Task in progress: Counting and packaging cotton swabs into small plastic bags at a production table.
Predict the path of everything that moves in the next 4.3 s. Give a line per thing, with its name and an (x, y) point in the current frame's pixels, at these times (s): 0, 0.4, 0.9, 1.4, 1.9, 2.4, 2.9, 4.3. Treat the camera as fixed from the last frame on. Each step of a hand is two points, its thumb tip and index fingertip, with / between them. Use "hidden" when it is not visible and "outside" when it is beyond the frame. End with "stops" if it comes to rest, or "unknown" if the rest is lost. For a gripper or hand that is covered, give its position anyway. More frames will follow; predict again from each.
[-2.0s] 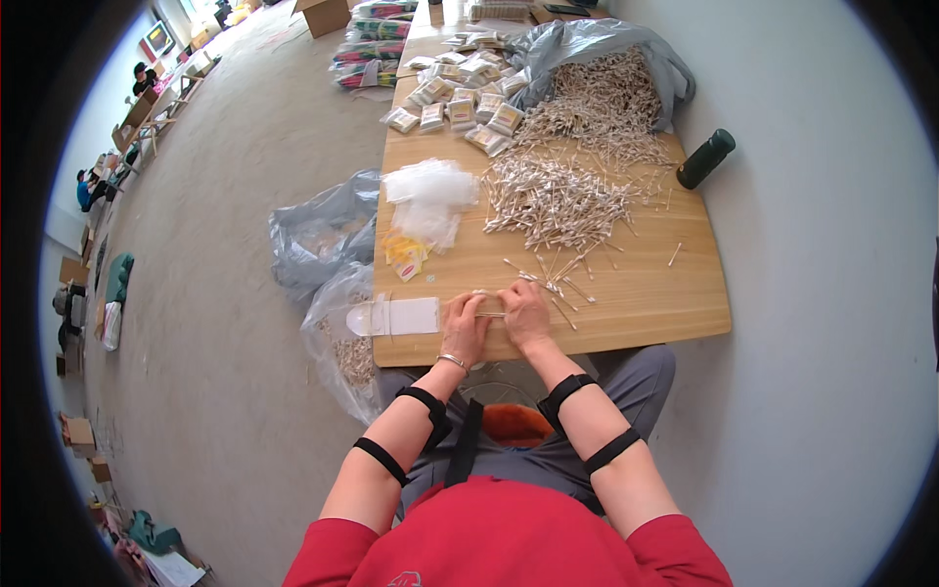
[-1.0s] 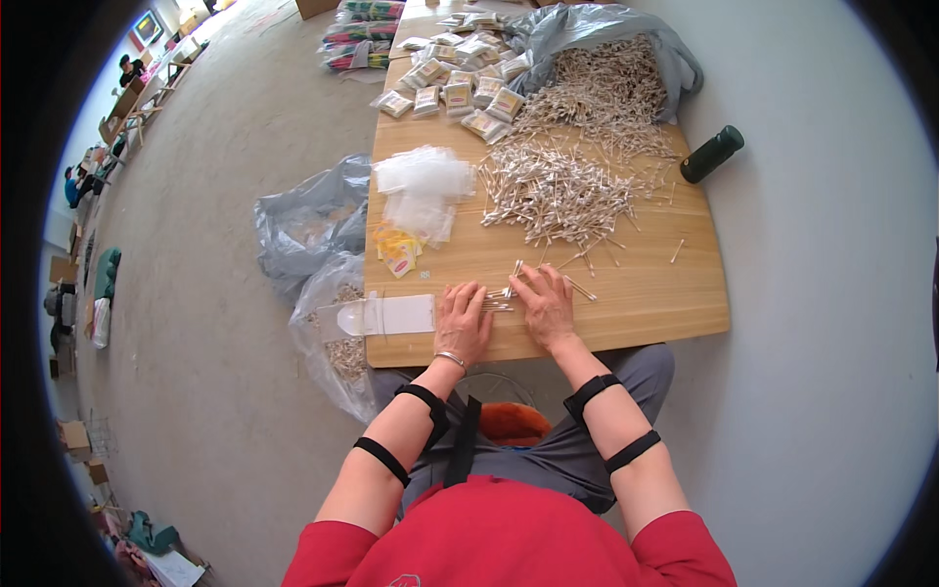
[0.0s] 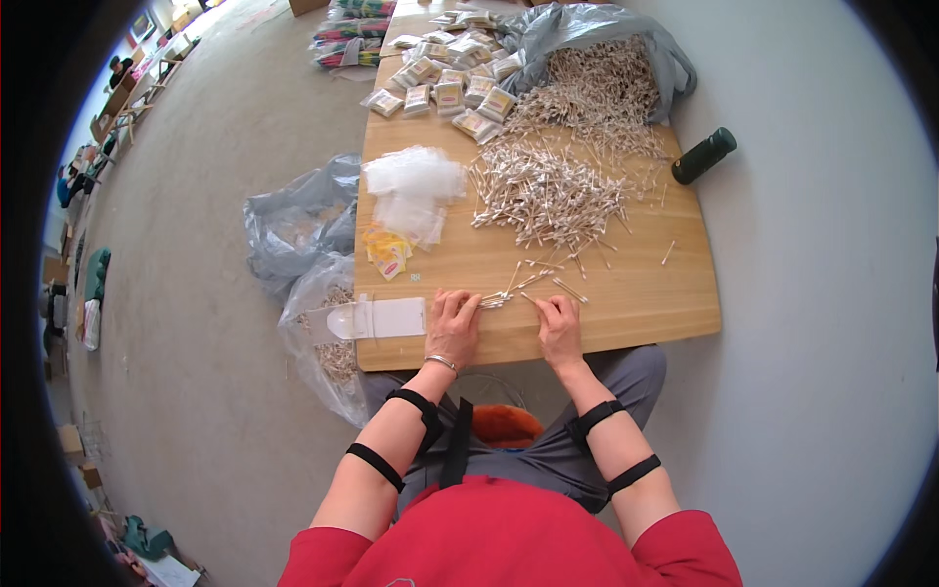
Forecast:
bundle of cotton swabs: (489, 301) (490, 307) (486, 301) (463, 300) (457, 308) (486, 298) (468, 305) (462, 302)
left hand: (476, 312)/(477, 297) (478, 314)/(481, 304) (476, 313)/(464, 284) (453, 307)/(451, 280) (448, 305)/(450, 279) (493, 327)/(477, 283) (462, 306)/(442, 274) (431, 282)/(440, 264)
right hand: (538, 309)/(537, 301) (515, 268)/(513, 263) (510, 284)/(505, 273) (475, 309)/(484, 273) (459, 334)/(472, 287) (566, 298)/(571, 284) (489, 288)/(485, 285) (458, 328)/(478, 279)

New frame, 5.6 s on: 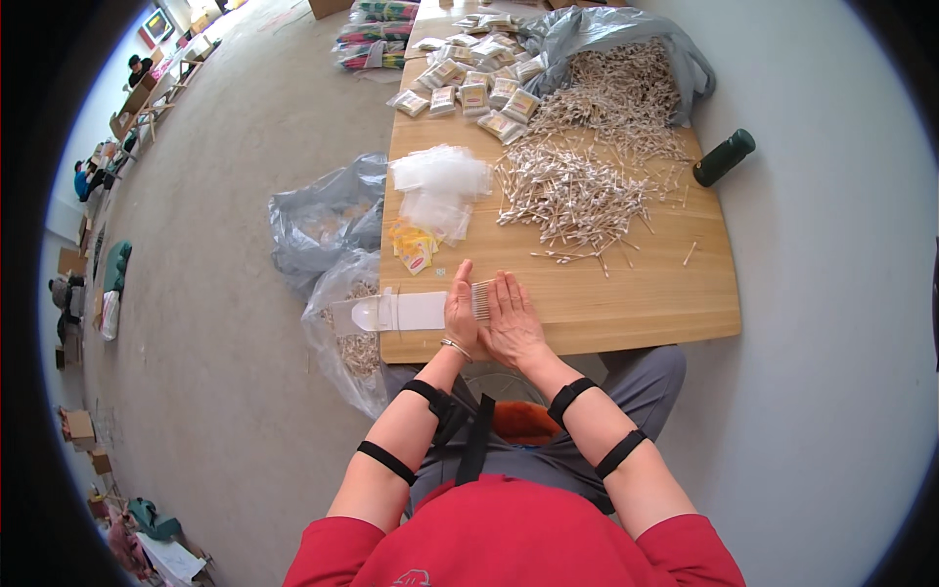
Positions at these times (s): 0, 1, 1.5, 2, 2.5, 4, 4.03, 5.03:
right hand: (479, 327)/(496, 280) (487, 320)/(501, 280) (496, 297)/(492, 274) (509, 298)/(508, 266) (487, 339)/(505, 287) stops

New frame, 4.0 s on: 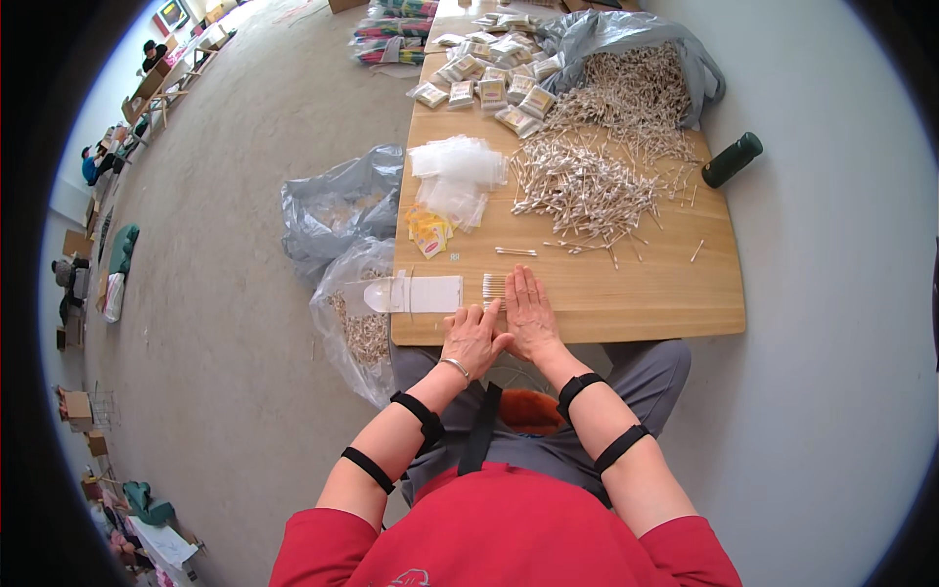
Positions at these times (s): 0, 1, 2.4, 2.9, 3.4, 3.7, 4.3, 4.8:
left hand: (508, 337)/(495, 298) (510, 325)/(495, 289) (495, 312)/(488, 273) (495, 310)/(487, 278) (503, 340)/(497, 305) (505, 345)/(497, 306) (507, 339)/(494, 298) (509, 335)/(493, 296)

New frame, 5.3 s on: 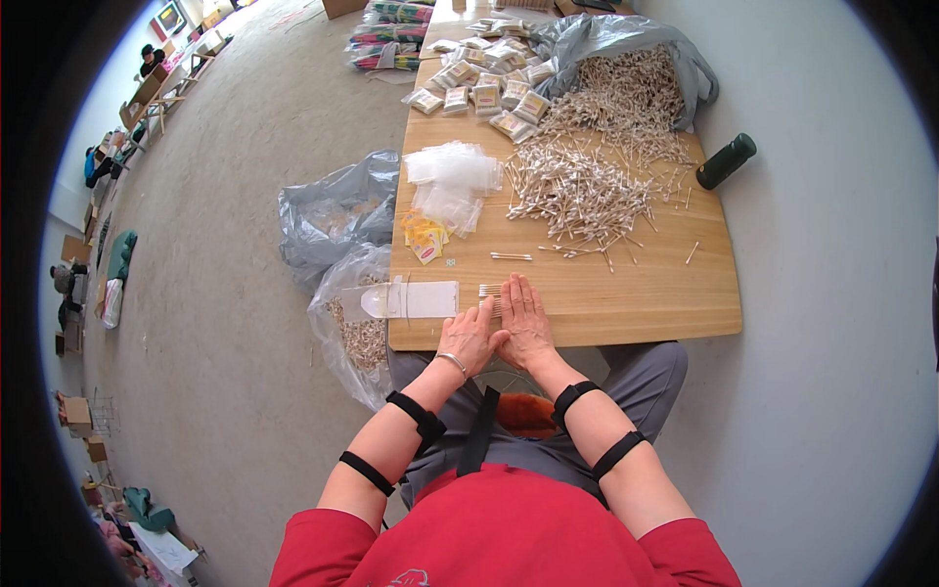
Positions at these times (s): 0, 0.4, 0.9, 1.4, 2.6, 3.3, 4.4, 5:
bundle of cotton swabs: (494, 299) (495, 300) (495, 300) (490, 301) (423, 301) (410, 304) (385, 304) (388, 305)
left hand: (505, 333)/(490, 296) (496, 326)/(487, 292) (488, 321)/(482, 285) (470, 300)/(467, 279) (399, 288)/(409, 272) (387, 319)/(386, 281) (374, 308)/(346, 280) (377, 306)/(380, 305)
right hand: (495, 330)/(508, 283) (493, 330)/(509, 282) (484, 332)/(506, 283) (478, 331)/(506, 285) (420, 326)/(436, 284) (412, 330)/(427, 284) (384, 331)/(399, 284) (396, 323)/(394, 284)

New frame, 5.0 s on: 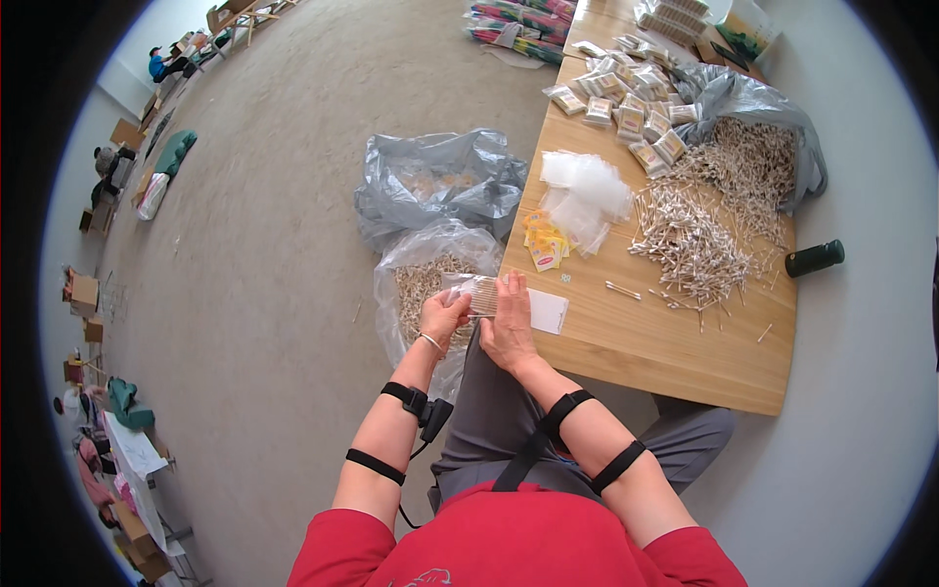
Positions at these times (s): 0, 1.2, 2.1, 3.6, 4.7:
left hand: (469, 293)/(470, 293) (478, 297)/(473, 293) (478, 298)/(474, 294) (478, 274)/(479, 274) (473, 276)/(476, 277)
right hand: (487, 318)/(500, 280) (519, 317)/(521, 306) (510, 314)/(513, 295) (490, 291)/(511, 263) (485, 287)/(503, 262)

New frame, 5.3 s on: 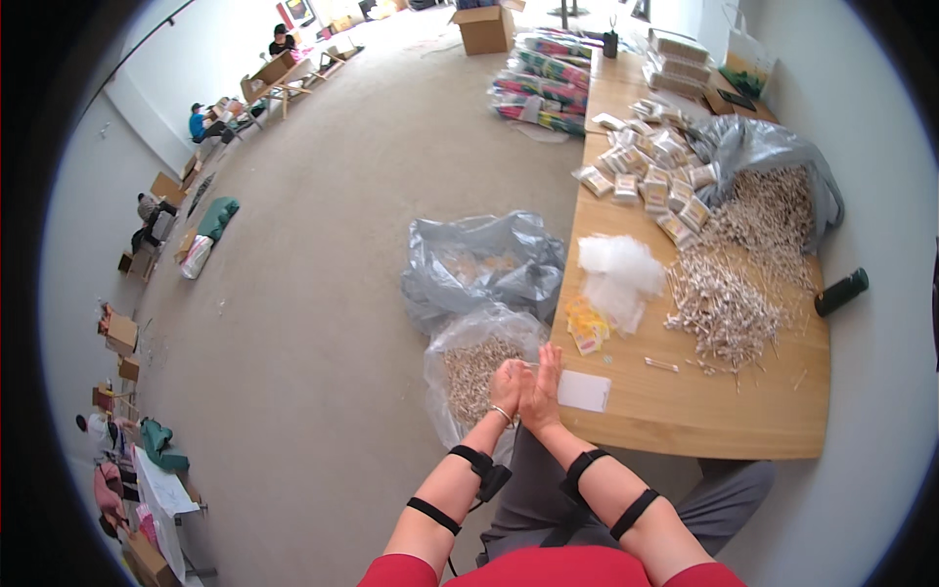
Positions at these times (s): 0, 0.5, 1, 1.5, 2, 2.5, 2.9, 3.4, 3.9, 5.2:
pair of cotton swabs: (662, 364) (662, 364) (662, 364) (662, 364) (662, 364) (662, 364) (662, 364) (662, 364) (665, 371) (662, 401)
yellow and red paper label: hidden hidden (600, 340) (585, 373) (571, 373) (556, 379) (540, 380) (537, 378) hidden (535, 377)
left hand: (520, 361)/(525, 367) (522, 358)/(525, 366) (522, 357)/(527, 365) (522, 357)/(525, 365) (517, 352)/(521, 362) (518, 353)/(522, 364) (521, 353)/(521, 365) (519, 355)/(523, 364) (548, 366)/(543, 350) (642, 401)/(643, 397)
right hand: (524, 369)/(544, 347) (566, 349)/(585, 329) (597, 340)/(605, 339) (590, 362)/(588, 361) (579, 365)/(579, 363) (562, 370)/(562, 367) (547, 367)/(545, 365) (547, 371)/(548, 362) (662, 375)/(664, 371) (690, 344)/(702, 325)

